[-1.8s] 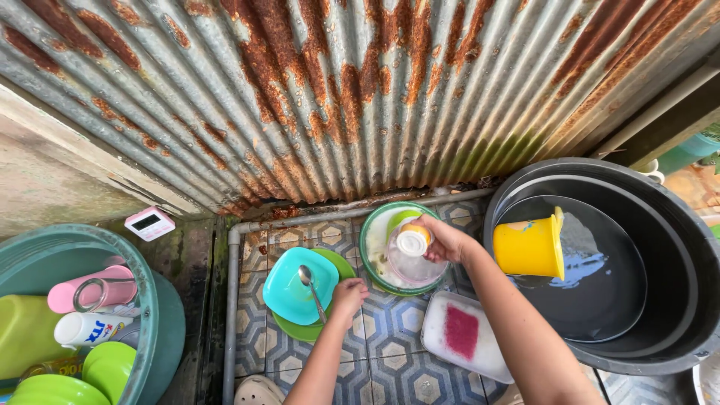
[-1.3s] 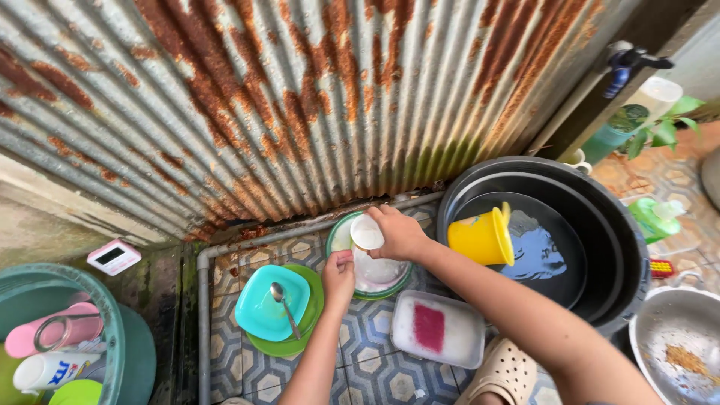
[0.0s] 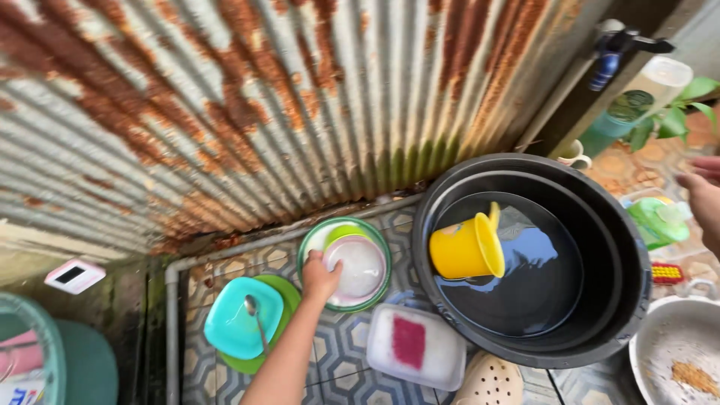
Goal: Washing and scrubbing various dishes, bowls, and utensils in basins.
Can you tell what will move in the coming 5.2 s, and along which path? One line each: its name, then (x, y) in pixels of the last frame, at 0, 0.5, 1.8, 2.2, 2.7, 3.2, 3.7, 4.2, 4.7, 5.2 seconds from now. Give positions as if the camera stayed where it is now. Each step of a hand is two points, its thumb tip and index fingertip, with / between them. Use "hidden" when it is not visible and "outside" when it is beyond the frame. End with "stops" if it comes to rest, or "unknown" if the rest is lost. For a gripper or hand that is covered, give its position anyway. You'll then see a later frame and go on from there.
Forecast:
translucent purple bowl: (354, 268) (335, 263) (232, 302) (247, 325) (253, 324) stops
small lime green bowl: (345, 237) hidden (333, 226) (272, 299) (272, 304) (271, 309) (267, 308) (263, 312) (266, 306) (263, 304)
metal spoon and fork: hidden hidden hidden hidden hidden (374, 275) (378, 269) (382, 262) (335, 285) (305, 300)
left hand: (338, 264)/(320, 256) (322, 260)/(321, 243) (248, 307)/(239, 297) (245, 321)/(247, 318) (241, 321)/(224, 322) (245, 315)/(234, 309) (260, 312)/(252, 305) (255, 310)/(248, 303) (265, 314)/(245, 310) (268, 318)/(245, 310)
right hand: (673, 183)/(683, 174) (392, 227)/(394, 213) (357, 226)/(348, 202) (293, 299)/(292, 288) (365, 267)/(388, 245) (354, 273)/(357, 274) (355, 275)/(360, 278) (388, 277)/(392, 283) (331, 314)/(335, 316) (319, 298)/(323, 292)

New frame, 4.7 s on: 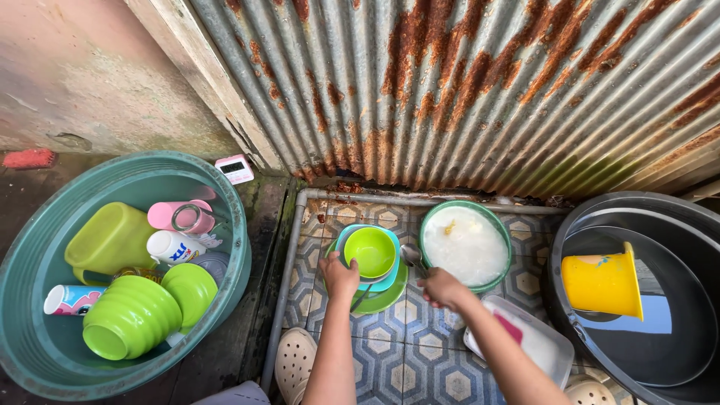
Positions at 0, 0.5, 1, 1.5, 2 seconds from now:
metal spoon and fork: (415, 261) (378, 264) (371, 264) stops
small dark green basin: (466, 245) (466, 245) (464, 241) (459, 243) (498, 208)
left hand: (354, 260)/(337, 251) (354, 265)/(336, 250) (415, 247)/(407, 237) (416, 258)/(412, 240) (430, 212)/(428, 192)
right hand: (419, 283)/(420, 287) (408, 265)/(410, 262) (501, 244)/(518, 229) (492, 257)/(499, 244) (523, 242)/(517, 231)

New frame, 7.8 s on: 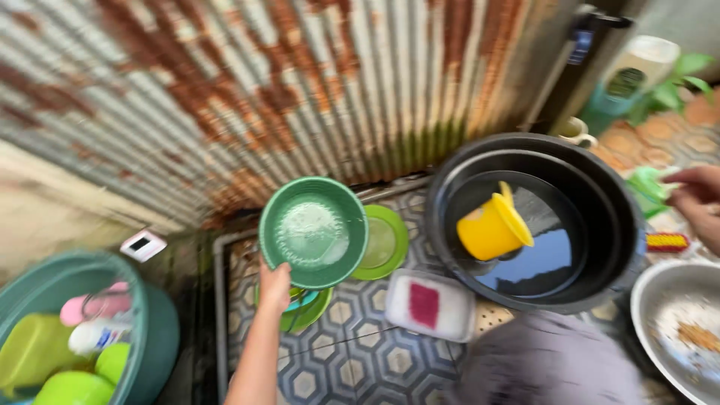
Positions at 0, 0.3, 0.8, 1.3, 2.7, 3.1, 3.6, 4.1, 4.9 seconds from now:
translucent purple bowl: hidden hidden hidden hidden hidden (302, 277) (298, 246) (282, 254) (282, 254)
small lime green bowl: hidden hidden (203, 282) (203, 282) (203, 282) (203, 282) (270, 230) (267, 250) (267, 250)
metal spoon and fork: hidden hidden (228, 268) (228, 268) (228, 268) (228, 268) (295, 233) (287, 249) (287, 249)
small dark green basin: (314, 232) (284, 236) (247, 244) (254, 257) (373, 223) (376, 214) (376, 214) (370, 211) (326, 182)
pink sponge: (423, 305) (423, 305) (423, 305) (423, 305) (423, 305) (407, 278) hidden hidden (421, 267)
clear rectangular soap tray: (431, 305) (431, 305) (431, 305) (431, 305) (431, 305) (420, 277) (400, 283) (400, 280) (412, 290)
lime green plate: (375, 241) (375, 241) (377, 219) (377, 229) (325, 244) stops
lime green plate: (298, 308) (298, 308) (298, 308) (298, 308) (298, 308) (300, 286) (286, 251) (204, 303) (204, 303)
turquoise square bowl: (299, 299) (299, 299) (299, 299) (299, 299) (299, 299) (299, 299) (278, 240) (207, 293) (207, 293)
metal spoon: hidden (256, 309) (256, 309) (256, 309) (256, 309) (256, 309) (303, 269) (317, 266) hidden
left hand: (286, 268)/(273, 246) (257, 272)/(231, 253) (250, 288)/(227, 281) (249, 301)/(227, 288) (283, 288)/(273, 289) (304, 314)/(297, 313) (294, 287)/(287, 284) (351, 232)/(337, 232) (298, 226)/(287, 190)

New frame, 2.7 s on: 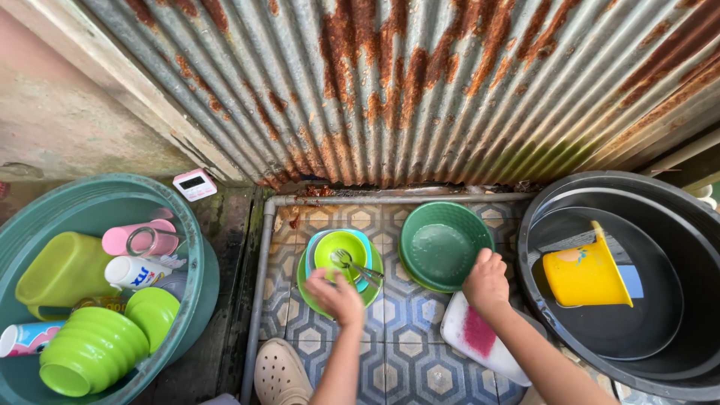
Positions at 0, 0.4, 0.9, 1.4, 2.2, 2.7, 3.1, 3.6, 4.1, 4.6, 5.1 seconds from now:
translucent purple bowl: hidden (343, 261) (349, 229) (340, 236) (340, 236) hidden hidden hidden hidden hidden hidden
small lime green bowl: (340, 255) (340, 255) (353, 221) (341, 234) stops
metal spoon and fork: (356, 267) (356, 267) (374, 227) (352, 236) stops
small dark green basin: (447, 243) (453, 236) (453, 236) (449, 230) (458, 202) (374, 227) (382, 278) (447, 242) (404, 262) (427, 262) (399, 260)
pink sponge: (478, 332) (480, 322) hidden hidden (492, 314) (498, 319) (475, 300) (411, 281) (407, 267) (380, 268) (390, 325)
clear rectangular soap tray: (491, 337) (500, 330) (467, 322) (468, 319) (503, 349) stops
lime green plate: (340, 279) (346, 274) (354, 239) (318, 292) stops
turquoise square bowl: (339, 263) (339, 263) (355, 227) (317, 279) stops
metal spoon: (351, 311) (351, 311) (363, 262) (370, 261) hidden hidden hidden hidden hidden hidden hidden
left hand: (337, 273)/(327, 271) (333, 299)/(326, 294) (333, 269)/(326, 263) (417, 242)/(402, 235) (395, 228)/(406, 191) (364, 270)/(362, 258) (360, 285)/(336, 272) (384, 251)/(407, 238) (348, 264)/(373, 253) (357, 264)/(377, 252) (344, 268)/(357, 255)
right hand: (474, 276)/(485, 261) (484, 348)/(471, 318) (448, 300)/(453, 299) (447, 319)/(441, 307) (465, 335)/(471, 306) (476, 319)/(481, 306) (471, 266)/(470, 264) (410, 279)/(413, 240) (383, 294)/(385, 245) (377, 277)/(378, 240) (380, 299)/(383, 278)

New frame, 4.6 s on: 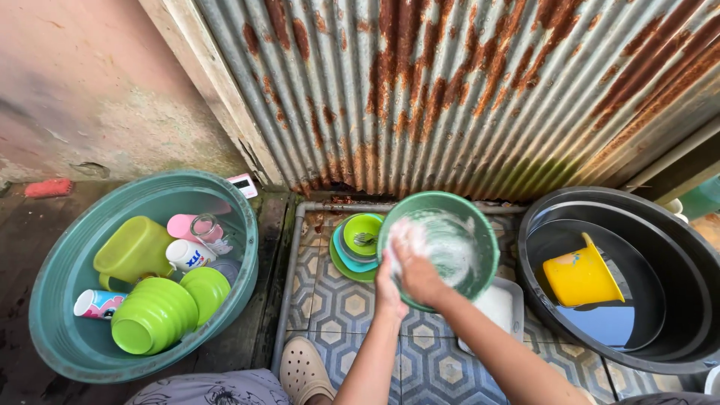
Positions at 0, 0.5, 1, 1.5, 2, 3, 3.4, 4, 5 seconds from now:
small dark green basin: (439, 250) (415, 248) (418, 245) (416, 245) (419, 247) (423, 251) (412, 256) (431, 260) (416, 256)
pink sponge: (405, 241) (408, 292) (395, 275) (401, 282) (428, 281) (413, 285) (419, 283) (408, 287) (434, 280)
left hand: (381, 253)/(396, 247) (370, 256)/(380, 249) (369, 252)/(377, 244) (374, 249)/(381, 242) (388, 248)/(393, 243) (381, 250)/(388, 246) (375, 244)/(383, 243) (382, 259)/(392, 254) (379, 250)/(384, 248)
right hand: (397, 265)/(398, 234) (398, 286)/(400, 271) (406, 302)/(395, 264) (414, 302)/(394, 272) (420, 298)/(414, 279) (419, 300)/(400, 275) (419, 299)/(400, 285) (415, 306)/(409, 274) (429, 299)/(413, 284)

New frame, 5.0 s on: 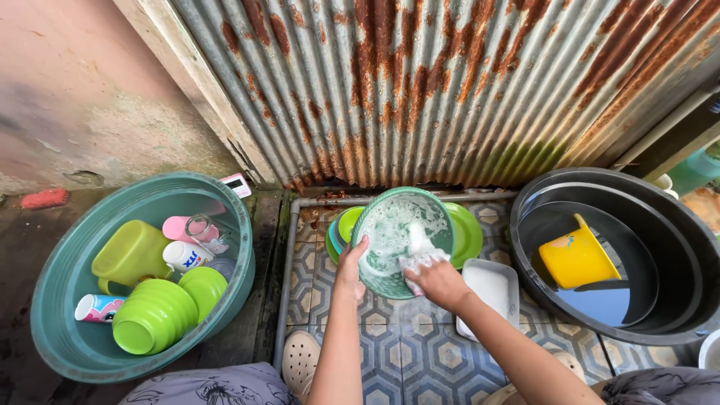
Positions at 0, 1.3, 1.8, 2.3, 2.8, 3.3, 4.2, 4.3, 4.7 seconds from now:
small dark green basin: (403, 242) (422, 246) (421, 241) (399, 238) (406, 234) (416, 239) (395, 235) stops
pink sponge: (421, 264) (420, 224) (392, 246) (385, 267) (392, 269) (385, 261) (413, 256) (398, 261) (404, 264)
left hand: (364, 237)/(370, 235) (368, 246)/(385, 240) (368, 244)/(380, 238) (353, 241)/(363, 236) (358, 240)/(368, 234) (365, 242)/(368, 233) (353, 235)/(357, 228) (361, 236)/(364, 228) (366, 239)/(382, 240)
right hand: (417, 283)/(400, 270) (416, 248)/(401, 229) (391, 259)/(390, 230) (389, 272)/(378, 250) (385, 275)/(378, 252) (381, 276)/(389, 247) (405, 281)/(382, 263) (400, 280)/(384, 254) (412, 281)/(391, 261)

